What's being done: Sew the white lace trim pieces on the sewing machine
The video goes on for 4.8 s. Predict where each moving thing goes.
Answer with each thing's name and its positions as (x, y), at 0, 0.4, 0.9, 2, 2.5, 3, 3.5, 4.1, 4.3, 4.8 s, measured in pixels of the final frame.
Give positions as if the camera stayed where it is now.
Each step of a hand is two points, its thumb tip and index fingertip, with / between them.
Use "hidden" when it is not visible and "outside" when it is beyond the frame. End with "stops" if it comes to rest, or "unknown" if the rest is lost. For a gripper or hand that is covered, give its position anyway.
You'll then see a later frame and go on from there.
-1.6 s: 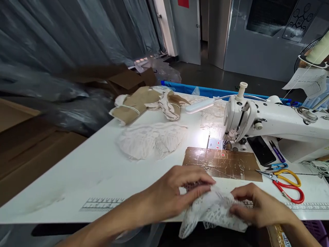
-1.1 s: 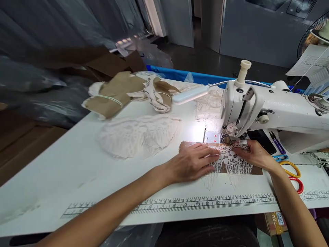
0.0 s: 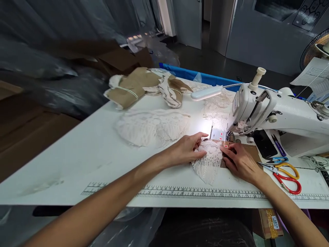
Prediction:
white lace trim piece: (210, 158) (212, 154) (211, 155) (210, 154) (214, 159) (216, 157) (218, 154) stops
left hand: (207, 152)/(208, 137) (209, 148)/(207, 135) (208, 147)/(206, 135) (207, 147)/(206, 137) (217, 148)/(218, 147) (221, 150)/(221, 146) (220, 146)/(224, 142) stops
right hand: (225, 158)/(219, 150) (226, 151)/(221, 142) (226, 151)/(220, 143) (228, 159)/(219, 155) (227, 160)/(219, 155) (226, 159)/(220, 154) (229, 154)/(222, 149) stops

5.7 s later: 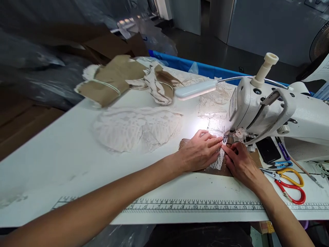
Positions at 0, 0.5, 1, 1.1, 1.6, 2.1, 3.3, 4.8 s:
white lace trim piece: (217, 154) (218, 149) (213, 145) (216, 146) (221, 148) (219, 148) (219, 145) (215, 131)
left hand: (219, 150)/(221, 147) (221, 145)/(221, 142) (216, 128)/(216, 126) (217, 136)/(220, 132) (221, 151)/(216, 154) (219, 148)/(222, 148) (219, 156)/(215, 159) (213, 160)/(220, 151)
right hand: (225, 156)/(220, 146) (226, 156)/(221, 146) (236, 159)/(227, 147) (240, 160)/(231, 148) (225, 166)/(224, 153) (227, 159)/(220, 151) (229, 154)/(221, 147) (227, 156)/(221, 146)

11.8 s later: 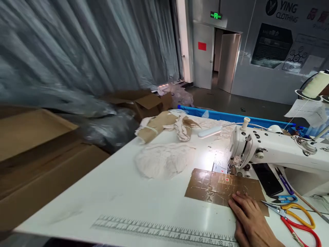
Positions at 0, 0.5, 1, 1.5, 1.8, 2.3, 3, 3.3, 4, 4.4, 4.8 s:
white lace trim piece: (166, 159) (166, 159) (171, 159) (170, 158) (166, 157) (214, 217) (223, 189) (228, 191) (218, 191) (216, 191) (214, 190)
right hand: (243, 219)/(228, 200) (229, 186)/(229, 188) (236, 184)/(235, 182) (231, 190)/(230, 187) (229, 193)/(223, 188) (240, 213)/(241, 225) (243, 176)/(246, 187) (240, 182)/(244, 185) (232, 180)/(229, 176) (229, 187)/(224, 178) (229, 186)/(224, 176)

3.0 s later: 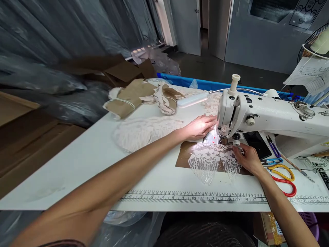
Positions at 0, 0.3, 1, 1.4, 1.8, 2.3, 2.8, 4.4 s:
white lace trim piece: (215, 158) (219, 160) (209, 161) (208, 161) (206, 160) stops
left hand: (212, 128)/(216, 130) (209, 163)/(212, 155) (206, 155)/(208, 141) (203, 152)/(205, 140) (202, 149)/(204, 142) (201, 154)/(205, 142) (202, 149)/(204, 141) (201, 152)/(203, 142)
right hand: (233, 147)/(237, 156) (230, 152)/(234, 154) (222, 151)/(219, 148) (219, 157)/(215, 150) (220, 156)/(215, 148) (220, 156)/(214, 147) (222, 157)/(214, 150) (223, 165)/(212, 160)

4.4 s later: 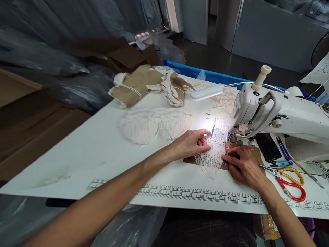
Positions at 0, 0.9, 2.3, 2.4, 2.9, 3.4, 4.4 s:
white lace trim piece: (211, 156) (215, 159) (219, 151) stops
left hand: (210, 148)/(212, 138) (220, 153)/(223, 150) (223, 150)/(223, 144) (223, 150)/(224, 144) (223, 150)/(224, 143) (223, 151)/(225, 141) (223, 153)/(223, 149)
right hand: (232, 163)/(221, 157) (230, 163)/(220, 157) (231, 159)/(223, 150) stops

